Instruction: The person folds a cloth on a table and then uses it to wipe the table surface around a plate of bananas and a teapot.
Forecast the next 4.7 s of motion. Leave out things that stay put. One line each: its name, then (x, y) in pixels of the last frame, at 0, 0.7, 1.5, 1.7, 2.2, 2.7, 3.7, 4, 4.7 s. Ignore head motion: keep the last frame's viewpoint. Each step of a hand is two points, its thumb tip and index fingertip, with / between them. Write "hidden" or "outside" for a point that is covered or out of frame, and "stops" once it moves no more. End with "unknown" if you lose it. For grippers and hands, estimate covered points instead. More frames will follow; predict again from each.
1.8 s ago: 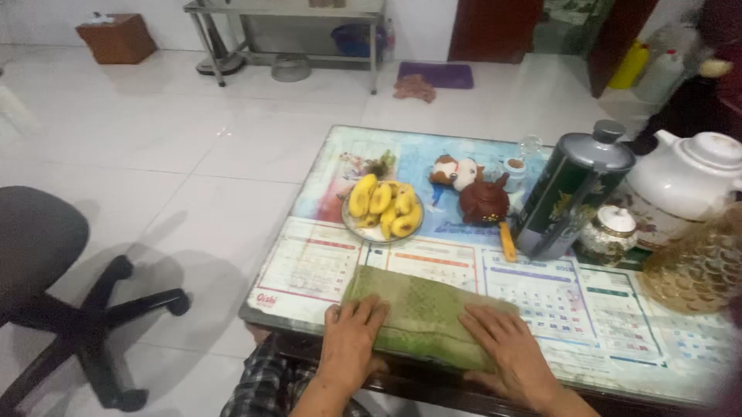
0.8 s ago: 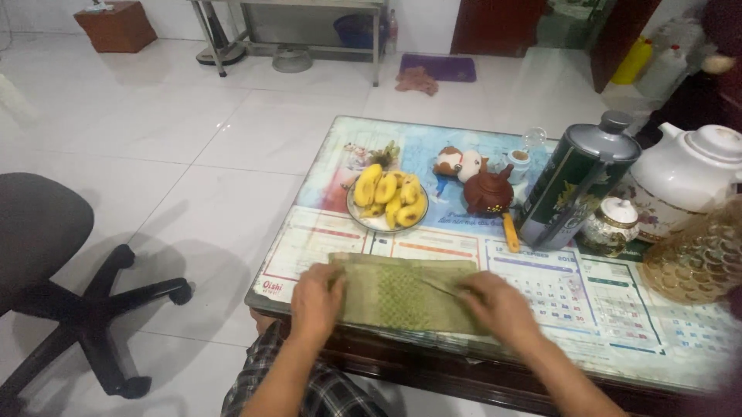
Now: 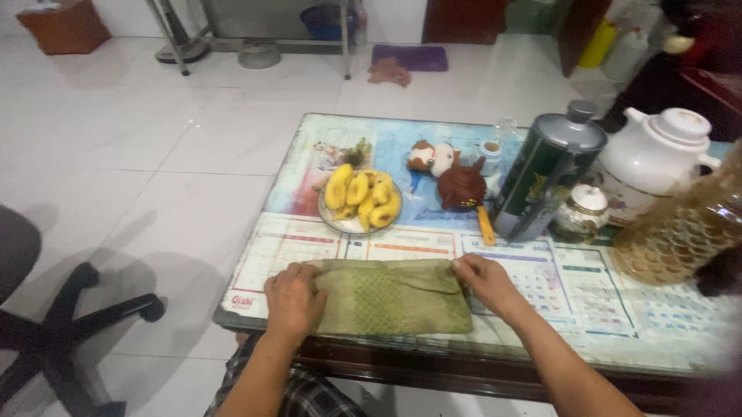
green cloth: (388, 297) (389, 295) (389, 291) (393, 291) (382, 282) (379, 265) (401, 264) (402, 280) (403, 317)
left hand: (323, 292)/(321, 269) (321, 289)/(324, 267) (324, 269)/(320, 260) (332, 268)/(319, 239) (365, 291)/(358, 259) (300, 262)/(278, 245) (320, 274)/(289, 254) (350, 318)/(325, 301) (377, 304)/(345, 278)
right hand: (452, 273)/(453, 274) (462, 263)/(455, 261) (457, 263)/(458, 261) (450, 266)/(456, 250) (385, 303)/(387, 264) (370, 308)/(348, 272) (400, 264)/(410, 232) (407, 287)/(414, 266) (421, 289)/(422, 258)

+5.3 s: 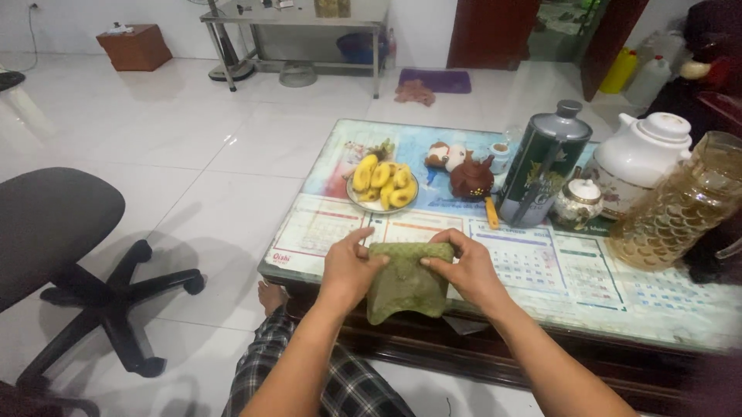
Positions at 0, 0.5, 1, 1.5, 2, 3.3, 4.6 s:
green cloth: (408, 280) (419, 280) (428, 269) (430, 246) (435, 228) (416, 257) (382, 271)
left hand: (386, 262)/(371, 230) (401, 255)/(387, 243) (359, 247)/(341, 228) (357, 255)/(339, 234) (356, 252)/(339, 233) (354, 244)/(336, 231) (345, 250)/(338, 240)
right hand: (425, 263)/(431, 248) (438, 252)/(438, 248) (402, 281)/(410, 246) (415, 248)/(423, 232) (417, 225)/(426, 208) (410, 263)/(411, 242) (366, 288)/(363, 256)

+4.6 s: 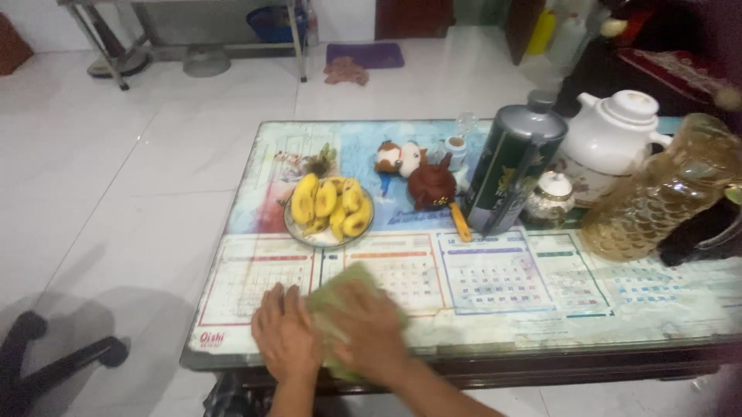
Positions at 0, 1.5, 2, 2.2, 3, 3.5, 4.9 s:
green cloth: (352, 320) (373, 316) (346, 297) (399, 275) (427, 297) (383, 285) (325, 302)
right hand: (336, 344)/(326, 306) (354, 334)/(351, 304) (333, 312)/(327, 281) (391, 286)/(387, 264) (409, 304)/(408, 271) (365, 291)/(367, 261) (333, 300)/(331, 277)

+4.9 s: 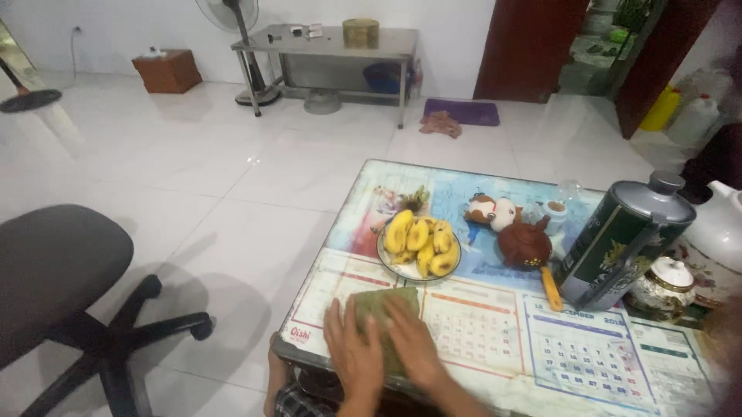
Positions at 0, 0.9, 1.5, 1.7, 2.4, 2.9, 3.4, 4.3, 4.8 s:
green cloth: (383, 327) (344, 236) (386, 321) (336, 316) (336, 318) (345, 265) (357, 265) (345, 287) (334, 303)
plate of bananas: (419, 247) (419, 247) (419, 247) (419, 247) (415, 268) (418, 296) (425, 282) (414, 257) (409, 254)
left hand: (372, 318)/(350, 297) (356, 244)/(354, 224) (404, 339)/(395, 306) (354, 333)/(342, 297) (351, 332)/(337, 299) (361, 273)/(354, 246) (374, 274)/(366, 251) (368, 292)/(349, 267) (351, 315)/(338, 284)
right hand: (390, 326)/(390, 304) (480, 337)/(483, 303) (426, 310)/(419, 295) (377, 285)/(376, 260) (431, 335)/(426, 308) (457, 362)/(449, 328) (464, 359)/(452, 331) (409, 305)/(416, 298) (413, 314)/(416, 291)

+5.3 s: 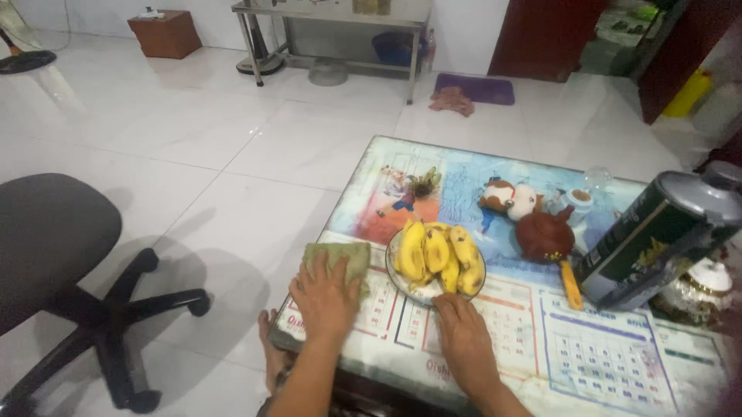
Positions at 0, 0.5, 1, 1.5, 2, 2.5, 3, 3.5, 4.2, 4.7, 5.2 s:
green cloth: (334, 273) (325, 322) (352, 283) (377, 333) (354, 334) (372, 332) (422, 365) (504, 305) (505, 286) (500, 350) (500, 321)
left hand: (356, 283)/(343, 257) (346, 331)/(333, 297) (375, 302)/(369, 266) (391, 354)/(386, 318) (369, 348)/(363, 315) (400, 346)/(384, 310) (388, 330)/(377, 305) (413, 327)/(395, 288) stops
right hand: (439, 320)/(438, 299) (436, 324)/(436, 299) (431, 322)/(434, 294) (439, 321)/(439, 294) (436, 318)/(435, 295) (439, 319)/(437, 301) (405, 396)/(407, 349) (488, 308)/(491, 278) (485, 280)/(490, 259) (488, 357)/(492, 324) (485, 326)/(490, 297)

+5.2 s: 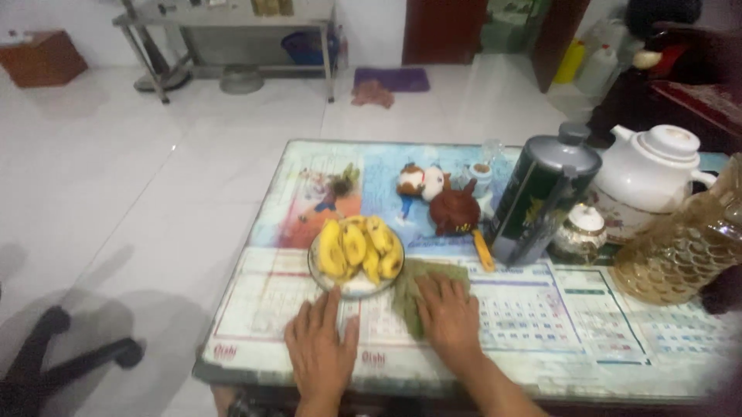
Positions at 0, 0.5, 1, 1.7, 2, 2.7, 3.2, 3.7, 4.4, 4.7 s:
green cloth: (432, 295) (382, 349) (432, 339) (433, 302) (434, 341) (409, 283) (401, 321) (377, 298) (372, 291) (401, 317)
plate of bananas: (356, 255) (356, 255) (356, 255) (356, 255) (356, 255) (349, 236) (348, 233) (347, 231) (346, 222) (346, 222)
left hand: (355, 320)/(332, 284) (338, 318)/(333, 292) (341, 322)/(331, 291) (344, 322)/(329, 291) (346, 323)/(330, 289) (353, 309)/(324, 270) (339, 307)/(326, 267) (333, 309)/(329, 265) (330, 315)/(324, 269) (328, 310)/(327, 276)
right hand: (420, 303)/(420, 276) (373, 367)/(363, 335) (417, 355)/(416, 319) (421, 313)/(418, 281) (423, 353)/(418, 314) (390, 286)/(396, 258) (389, 337)/(385, 298) (363, 311)/(362, 284) (358, 301)/(356, 276) (390, 327)/(384, 298)

